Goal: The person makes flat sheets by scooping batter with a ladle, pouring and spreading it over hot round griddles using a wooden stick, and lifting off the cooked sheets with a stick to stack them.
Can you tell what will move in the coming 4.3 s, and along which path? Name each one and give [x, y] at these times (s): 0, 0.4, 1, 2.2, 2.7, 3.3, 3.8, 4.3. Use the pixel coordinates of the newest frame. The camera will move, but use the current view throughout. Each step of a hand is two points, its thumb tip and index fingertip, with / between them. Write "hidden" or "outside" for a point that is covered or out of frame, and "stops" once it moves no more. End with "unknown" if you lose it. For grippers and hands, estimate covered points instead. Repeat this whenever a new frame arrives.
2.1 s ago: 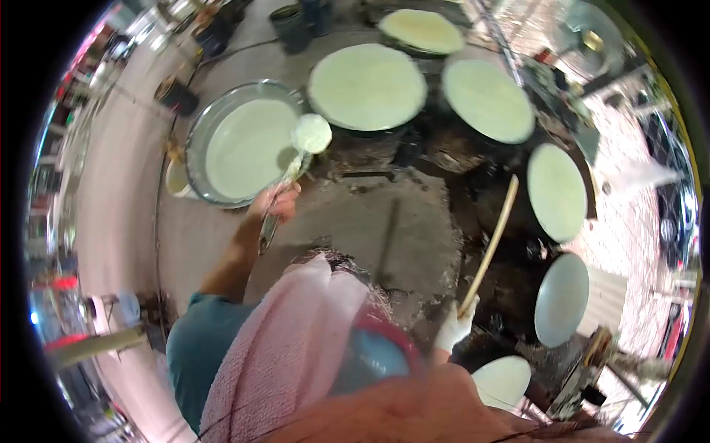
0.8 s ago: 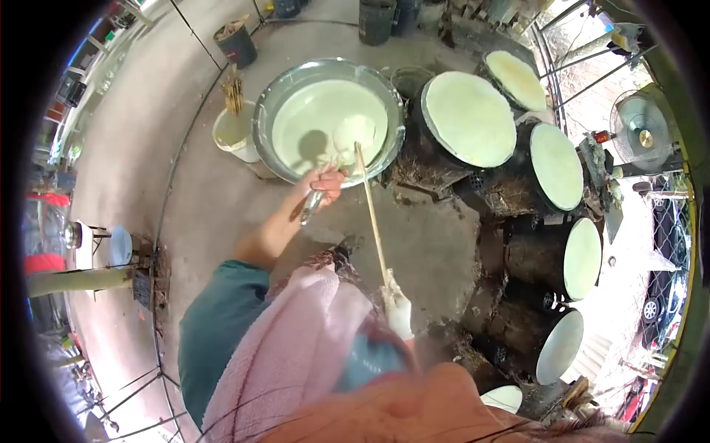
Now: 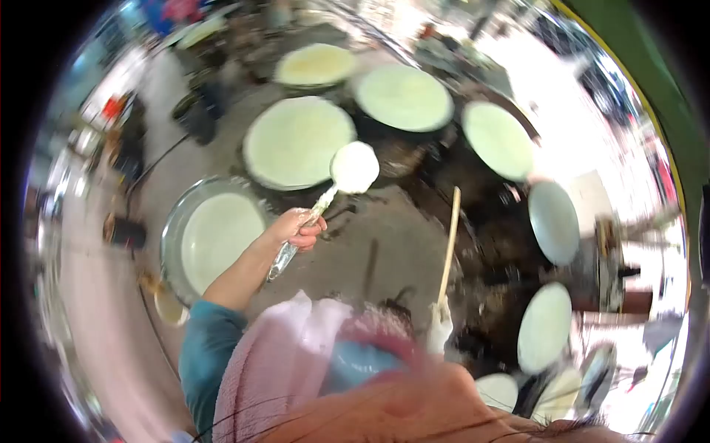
metal ladle: [325, 200] [542, 220] [570, 223] [546, 162] [542, 168] [534, 168] [545, 180] [537, 198]
long flat wooden stick: [450, 249] [535, 292] [573, 253] [572, 234] [565, 220] [579, 230] [568, 221] [566, 241]
left hand: [317, 211]/[321, 228] [537, 219]/[533, 231] [569, 226]/[565, 226] [542, 171]/[540, 172] [539, 179]/[537, 180] [533, 178]/[528, 178] [539, 182]/[536, 178] [530, 195]/[527, 192]
right hand: [434, 307]/[444, 298] [509, 318]/[514, 316] [558, 261]/[559, 266] [568, 251]/[565, 251] [569, 250]/[565, 248] [582, 248]/[578, 246] [575, 247]/[571, 246] [558, 248]/[553, 246]

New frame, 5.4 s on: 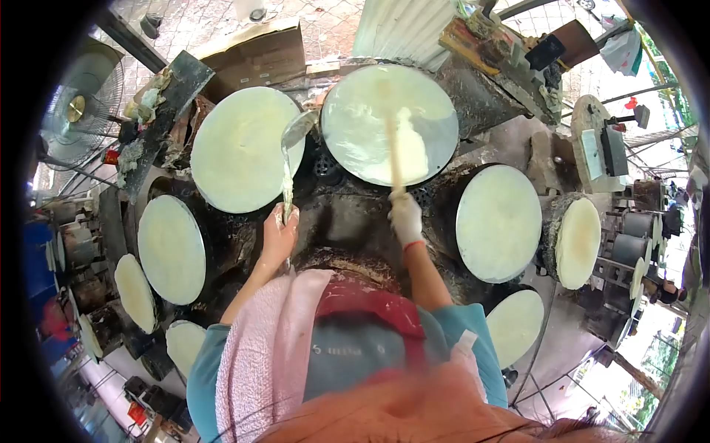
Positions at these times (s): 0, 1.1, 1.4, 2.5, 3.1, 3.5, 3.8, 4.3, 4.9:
metal ladle: [287, 183] [317, 188] [359, 158] [366, 132] [231, 227] [164, 356] [193, 414] [224, 439] [204, 428]
long flat wooden stick: [394, 155] [423, 109] [445, 155] [414, 164] [381, 173] [199, 271] [159, 329] [149, 371] [113, 375]
thin round pale sheet: [184, 346] [184, 346] [184, 346] [184, 346] [184, 346] [184, 346] [184, 346] [186, 384] [125, 338]
left hand: [295, 213]/[295, 216] [326, 221]/[326, 224] [364, 180]/[359, 186] [357, 142]/[361, 144] [233, 237]/[244, 242] [172, 361]/[178, 360] [198, 416]/[201, 412] [231, 442]/[226, 437] [211, 432]/[207, 425]
right hand: [397, 198]/[396, 205] [437, 159]/[448, 145] [445, 202]/[441, 197] [418, 196]/[411, 192] [413, 217]/[412, 204] [233, 292]/[227, 278] [181, 335]/[174, 322] [165, 360]/[161, 358] [104, 355]/[103, 357]

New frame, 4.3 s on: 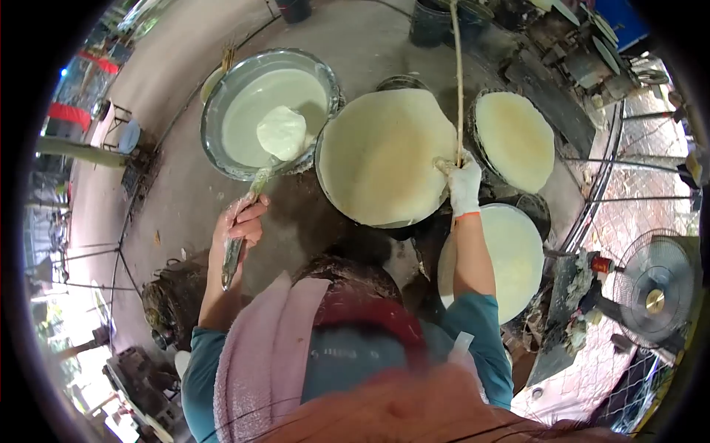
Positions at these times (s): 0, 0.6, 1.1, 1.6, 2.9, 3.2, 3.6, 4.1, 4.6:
metal ladle: [260, 182] [304, 159] [365, 142] [406, 160] [285, 136] [283, 145] [271, 167] [313, 135] [297, 199]
long flat wooden stick: [460, 105] [531, 61] [480, 130] [459, 167] [431, 170] [396, 170] [404, 176] [429, 156] [383, 219]
thin round pale sheet: [387, 157] [521, 139] [514, 139] stops
left hand: [246, 193]/[262, 198] [287, 173]/[304, 176] [358, 156]/[367, 175] [402, 173]/[396, 165] [285, 162]/[280, 169] [285, 170]/[282, 178] [274, 187]/[272, 193] [301, 154]/[297, 152] [276, 210]/[272, 209]
right hand: [440, 161]/[448, 151] [563, 104]/[562, 94] [501, 158]/[504, 148] [446, 222]/[463, 212] [425, 203]/[425, 195] [419, 204]/[414, 194] [430, 199]/[425, 189] [448, 191]/[443, 183] [396, 251]/[393, 241]

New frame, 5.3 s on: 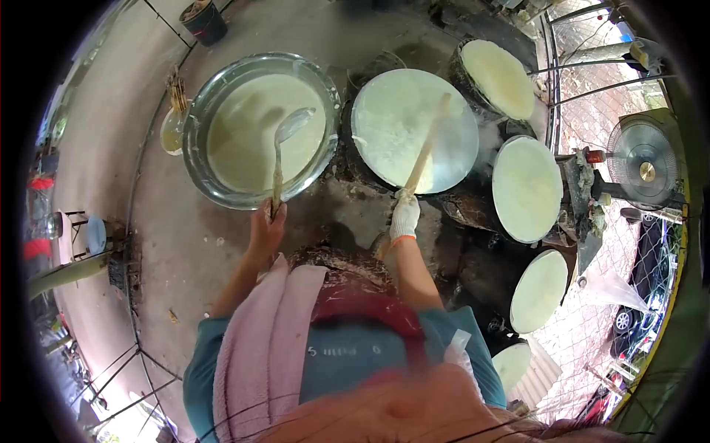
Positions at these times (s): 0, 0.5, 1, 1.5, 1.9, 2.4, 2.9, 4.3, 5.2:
metal ladle: [277, 177] [328, 191] [357, 198] [359, 200] [402, 174] [444, 128] [415, 137] [469, 158] [366, 186]
long flat wooden stick: [419, 166] [430, 177] [444, 176] [465, 102] [471, 162] [458, 183] [434, 159] [566, 144] [496, 62]
thin round pale sheet: [527, 188] [527, 188] [527, 188] [527, 188] [527, 188] [527, 188] [527, 188] [538, 189] [528, 61]
left hand: [284, 206]/[282, 211] [337, 218]/[334, 224] [367, 223]/[365, 229] [369, 226]/[365, 232] [410, 193]/[404, 195] [443, 137]/[441, 142] [418, 139]/[413, 142] [456, 166]/[474, 172] [362, 206]/[378, 201]
right hand: [399, 190]/[394, 195] [436, 203]/[436, 204] [465, 209]/[467, 198] [473, 127]/[476, 124] [479, 203]/[473, 197] [459, 219]/[457, 212] [433, 204]/[426, 200] [576, 188]/[577, 180] [523, 80]/[522, 74]

